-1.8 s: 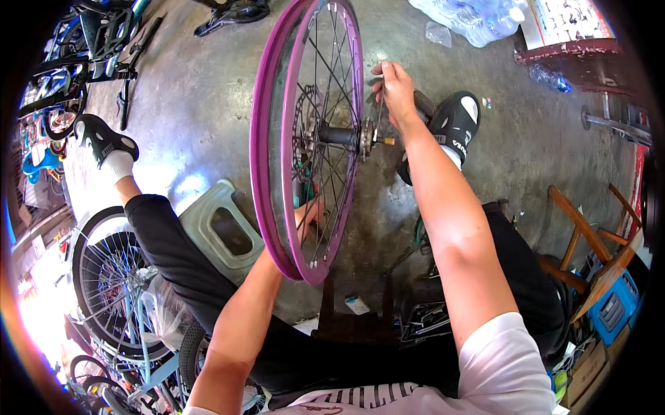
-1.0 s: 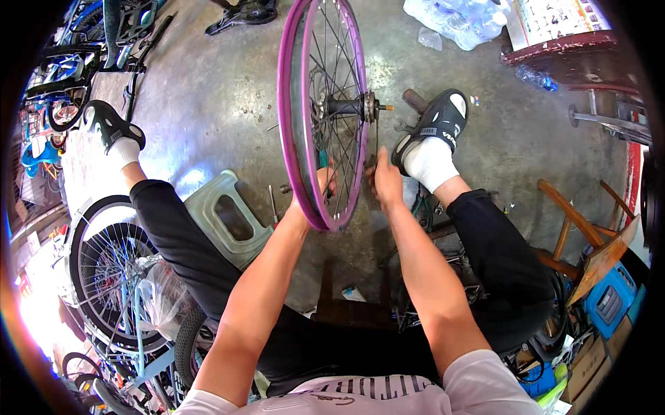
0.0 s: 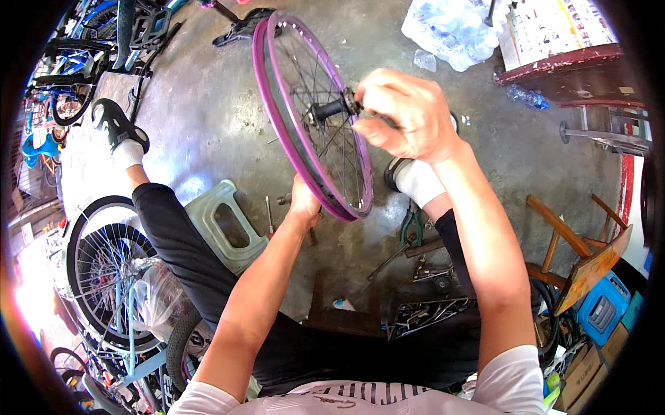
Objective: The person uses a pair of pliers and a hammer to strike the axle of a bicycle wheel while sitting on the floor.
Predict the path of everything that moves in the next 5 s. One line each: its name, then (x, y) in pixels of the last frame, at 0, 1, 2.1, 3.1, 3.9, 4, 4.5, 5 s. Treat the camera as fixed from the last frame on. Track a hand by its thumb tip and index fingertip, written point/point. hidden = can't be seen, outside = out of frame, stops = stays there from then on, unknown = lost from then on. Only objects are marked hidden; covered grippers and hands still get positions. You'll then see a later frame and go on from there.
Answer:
purple bicycle wheel without tire: (315, 114) (321, 136) (325, 120) (321, 126) (285, 137) (284, 138) (285, 141) (335, 144)
green-handled pliers: hidden hidden (320, 170) (318, 174) (291, 182) (290, 182) (291, 177) (309, 177)
silver combination wrench: (366, 109) (379, 115) (385, 163) (404, 113) (362, 143) (355, 136) (347, 130) (378, 148)
left hand: (327, 177)/(325, 169) (317, 190)/(321, 180) (327, 176)/(327, 170) (330, 184)/(328, 172) (301, 190)/(308, 180) (301, 190)/(307, 180) (302, 192)/(308, 182) (328, 201)/(328, 196)
right hand: (345, 129)/(373, 109) (373, 75)/(373, 94) (371, 164)/(377, 173) (381, 123)/(383, 131) (364, 138)/(371, 155) (359, 132)/(371, 148) (350, 125)/(364, 138) (373, 151)/(373, 154)

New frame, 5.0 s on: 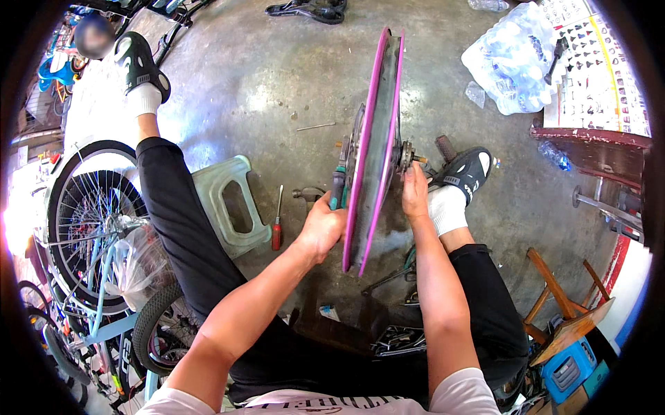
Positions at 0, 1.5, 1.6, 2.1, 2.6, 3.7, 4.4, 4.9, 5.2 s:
purple bicycle wheel without tire: (376, 151) (429, 157) (432, 157) (407, 148) (355, 138) (372, 138) (409, 150) (403, 151) (414, 148)
green-handled pliers: (340, 178) (374, 172) (376, 170) (349, 172) hidden (333, 167) (356, 171) (359, 175) (369, 171)
silver combination wrench: (412, 166) (436, 190) (439, 188) (435, 184) (408, 178) (408, 166) hidden hidden hidden
left hand: (354, 210)/(354, 204) (370, 201)/(361, 191) (373, 199)/(364, 186) (361, 195)/(350, 181) (340, 192)/(343, 190) (342, 193)/(343, 179) (360, 203)/(350, 179) (356, 213)/(346, 191) (367, 210)/(358, 194)
right hand: (407, 168)/(404, 170) (438, 185)/(438, 216) (440, 187)/(431, 212) (425, 194)/(412, 206) (406, 187)/(405, 195) (404, 169)/(407, 168) (409, 183)/(412, 177) (409, 190)/(413, 174) (413, 189)/(417, 178)

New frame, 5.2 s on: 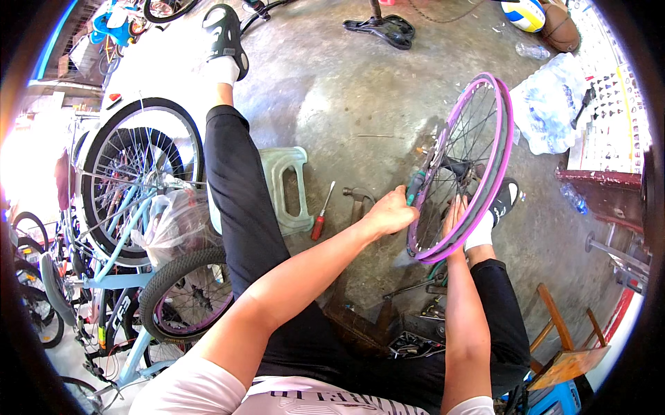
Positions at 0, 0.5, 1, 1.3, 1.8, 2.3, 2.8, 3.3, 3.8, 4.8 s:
purple bicycle wheel without tire: (458, 167) (435, 159) (424, 157) (438, 162) (445, 170) (456, 184) (461, 178) (452, 154) (430, 155) (416, 145)
green-handled pliers: (418, 181) (396, 182) (389, 188) (401, 182) (401, 184) (407, 195) (410, 191) (406, 168) (391, 171) (374, 180)
silver combination wrench: hidden hidden (448, 184) (451, 202) (475, 224) (465, 211) (458, 202) (452, 196) (448, 196) (468, 222)
left hand: (412, 213)/(404, 200) (400, 208)/(394, 194) (399, 213)/(401, 202) (402, 204)/(401, 191) (397, 208)/(397, 192) (393, 219)/(394, 198) (402, 215)/(400, 191) (404, 193)/(401, 178) (395, 198)/(393, 178) (388, 198)/(381, 175)
right hand: (447, 207)/(452, 199) (446, 193)/(446, 198) (445, 191)/(446, 190) (437, 210)/(448, 206) (465, 242)/(478, 216) (514, 117)/(506, 110) (470, 169)/(463, 168) (450, 203)/(431, 216) (439, 204)/(439, 209) (463, 202)/(458, 216)

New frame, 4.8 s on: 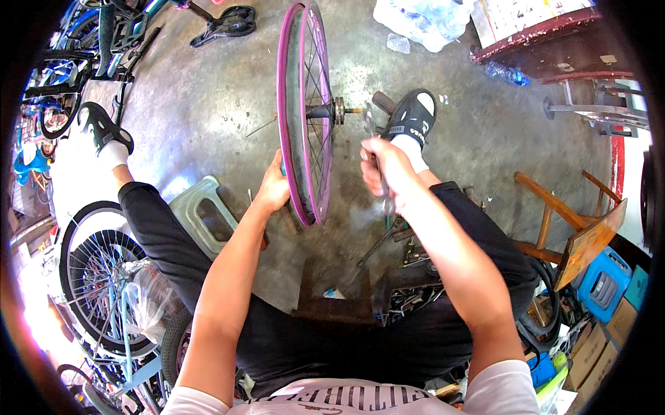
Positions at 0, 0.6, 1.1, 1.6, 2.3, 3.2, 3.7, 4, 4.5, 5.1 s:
purple bicycle wheel without tire: (306, 111) (307, 115) (300, 112) (302, 112) (303, 110) (304, 116) (289, 117) (266, 124) (265, 140) (262, 141)
green-handled pliers: (283, 166) (280, 168) hidden hidden (282, 166) (283, 173) (287, 162) (273, 167) (274, 179) (275, 180)
silver combination wrench: (378, 161) (355, 136) (352, 125) (352, 132) (362, 135) (375, 115) (378, 132) (353, 126) (331, 117) (316, 150)
left hand: (302, 176)/(290, 156) (302, 178)/(280, 155) (294, 173)/(291, 152) (297, 173)/(292, 151) (299, 170)/(297, 158) (305, 183)/(285, 160) (292, 182)/(290, 161) (278, 187)/(281, 162) (280, 190)/(285, 173) (282, 194)/(286, 173)
right hand: (362, 144)/(363, 161) (354, 150)/(363, 148) (356, 142)/(356, 128) (355, 163)/(360, 148) (362, 157)/(360, 157) (354, 107)/(356, 118) (378, 126)/(366, 147) (354, 131)/(361, 149) (329, 117)/(354, 116) (318, 140)/(330, 172)

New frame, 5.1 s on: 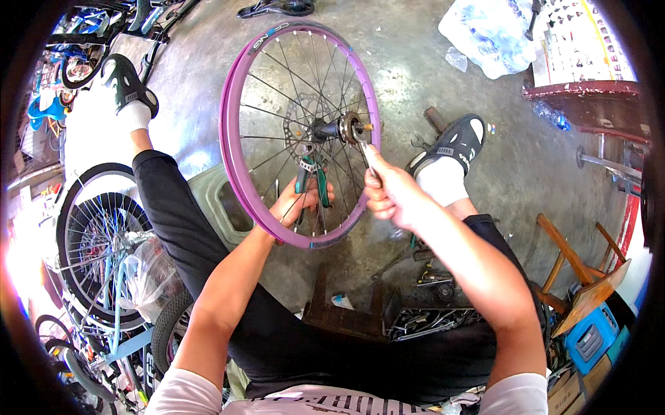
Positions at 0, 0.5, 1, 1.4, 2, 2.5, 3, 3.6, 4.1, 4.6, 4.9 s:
silver combination wrench: (367, 158) (397, 126) (412, 98) (408, 98) (410, 109) (395, 126) (412, 135) (422, 107) (418, 101) (409, 124) (403, 151)
right hand: (371, 147)/(377, 184) (396, 131)/(422, 130) (399, 110)/(418, 101) (395, 113)/(413, 101) (393, 117)/(416, 111) (391, 128)/(419, 137) (412, 137)/(431, 154) (413, 119)/(412, 103) (405, 118)/(414, 105) (401, 124)/(422, 133) (389, 136)/(399, 162)

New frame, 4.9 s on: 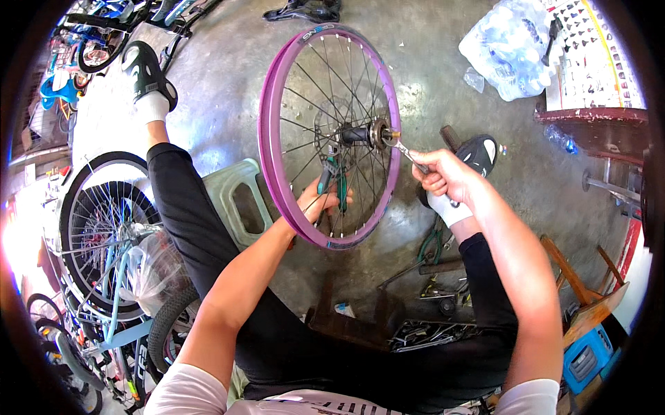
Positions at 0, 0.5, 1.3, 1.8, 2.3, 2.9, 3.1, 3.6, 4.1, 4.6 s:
purple bicycle wheel without tire: (331, 136) (333, 120) (360, 96) (359, 97) (371, 96) (380, 99) (385, 104) (393, 104) stops
green-handled pliers: (332, 175) (318, 165) (320, 141) (322, 145) (335, 133) (338, 131) (342, 134) (350, 135) stops
silver combination wrench: (421, 166) (433, 146) (412, 125) (407, 127) (411, 129) (433, 139) (454, 124) hidden hidden hidden
left hand: (338, 199)/(344, 177) (318, 186)/(321, 174) (335, 151)/(333, 155) (337, 156)/(335, 152) (348, 152)/(340, 139) (343, 160)/(338, 147) (345, 168)/(339, 155) (353, 170)/(342, 146) (355, 169)/(344, 142) (354, 169)/(342, 140)
right hand: (408, 151)/(416, 177) (437, 154)/(438, 162) (415, 136)/(417, 126) (409, 136)/(412, 127) (416, 139)/(414, 145) (428, 143)/(432, 147) (438, 122)/(435, 130) (422, 106)/(422, 116) stops

